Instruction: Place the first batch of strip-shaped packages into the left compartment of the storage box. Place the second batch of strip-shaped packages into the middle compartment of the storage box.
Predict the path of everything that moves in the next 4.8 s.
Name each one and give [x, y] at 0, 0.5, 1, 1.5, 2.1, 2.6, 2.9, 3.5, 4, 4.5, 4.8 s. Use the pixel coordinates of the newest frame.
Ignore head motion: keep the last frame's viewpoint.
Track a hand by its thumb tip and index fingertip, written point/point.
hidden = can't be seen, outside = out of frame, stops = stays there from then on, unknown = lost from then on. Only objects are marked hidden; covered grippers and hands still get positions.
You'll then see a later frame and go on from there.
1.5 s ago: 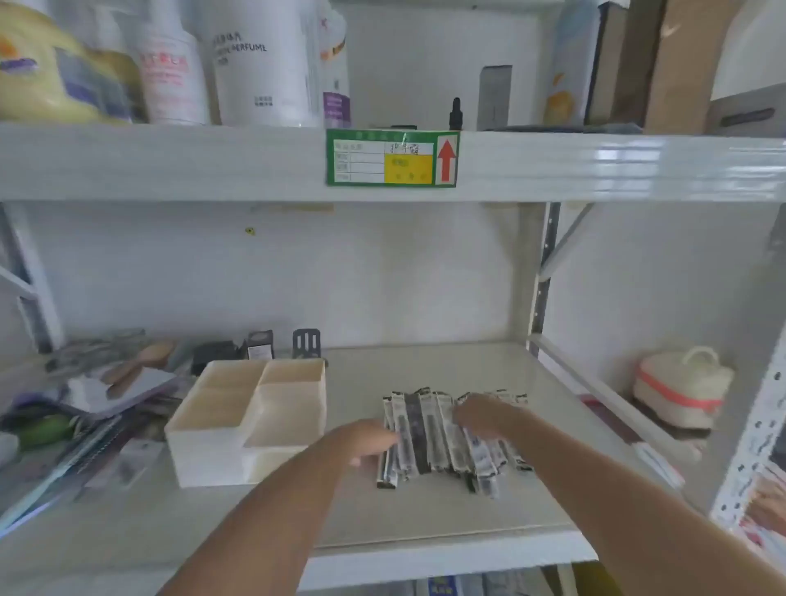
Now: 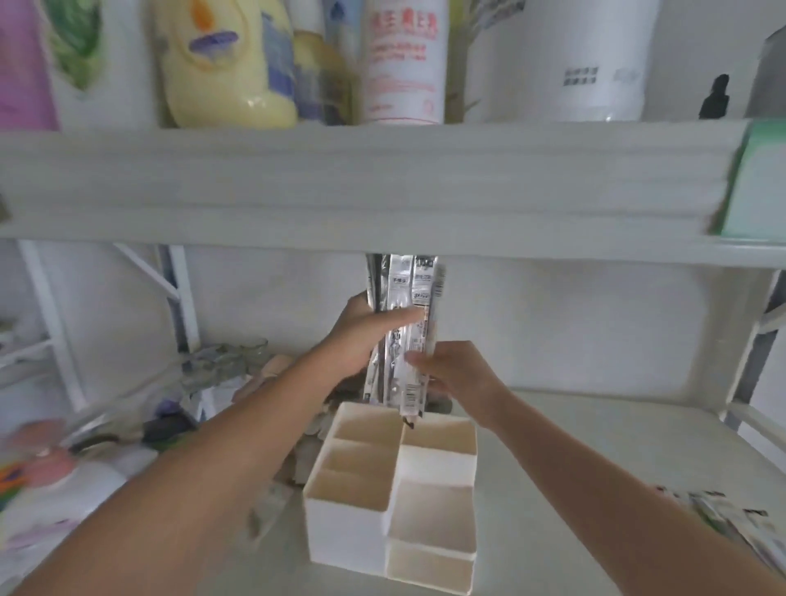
bundle of black-and-white strip packages: [403, 332] [365, 365] [373, 397] [363, 403] stops
bundle of silver-black strip packages: [703, 510] [703, 510] [703, 510] [703, 510] outside [686, 563] [663, 493] [471, 331] [455, 358] [444, 357] [452, 375]
left hand: [420, 321]/[413, 312] [385, 375]/[381, 354] [378, 439]/[381, 390] [498, 329]/[498, 316] [773, 549]/[683, 496] [706, 534]/[674, 527] [689, 457]/[671, 449] [493, 294]/[491, 305] [488, 359]/[465, 351] [469, 361]/[450, 362] [479, 398]/[464, 385]
right hand: [407, 359]/[406, 364] [378, 400]/[395, 417] [366, 443]/[371, 414] [532, 406]/[556, 428] [760, 549]/[766, 565] [713, 535]/[716, 538] [713, 473]/[697, 467] [460, 433]/[485, 431] [442, 440]/[453, 428] [442, 421]/[447, 424] [447, 437]/[445, 414]

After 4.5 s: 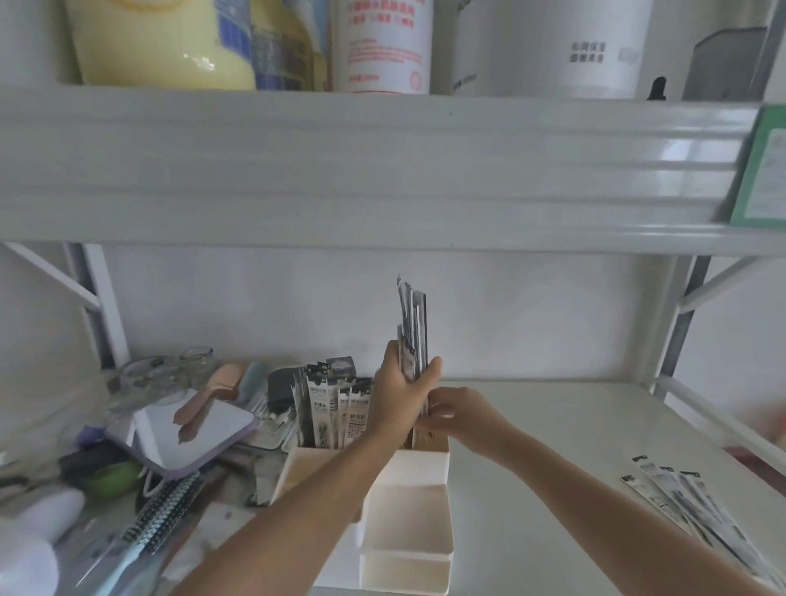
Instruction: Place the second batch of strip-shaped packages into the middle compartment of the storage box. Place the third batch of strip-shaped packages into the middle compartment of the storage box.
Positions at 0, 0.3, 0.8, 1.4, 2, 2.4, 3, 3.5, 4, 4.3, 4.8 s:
bundle of silver-black strip packages: [414, 356] [423, 374] [401, 390] [379, 403] stops
bundle of white strip packages: [698, 511] [698, 511] [698, 511] [698, 511] [698, 511] [716, 535] [718, 520] [493, 377] [315, 388] [330, 419] [332, 448]
left hand: [439, 359]/[419, 360] [449, 395]/[434, 383] [438, 392]/[403, 372] [407, 315]/[361, 288] [627, 482]/[606, 481] [728, 518]/[707, 519] [733, 517]/[733, 523] [505, 398]/[495, 395] [325, 412]/[314, 408] [336, 459]/[333, 440] [308, 473]/[301, 445]
right hand: [414, 422]/[421, 425] [420, 438]/[416, 414] [413, 423]/[410, 413] [426, 402]/[437, 384] [690, 468]/[710, 487] outside/[784, 530] [747, 533]/[737, 528] [512, 399]/[532, 415] [332, 407]/[336, 415] [353, 448]/[349, 461] [368, 483]/[370, 497]

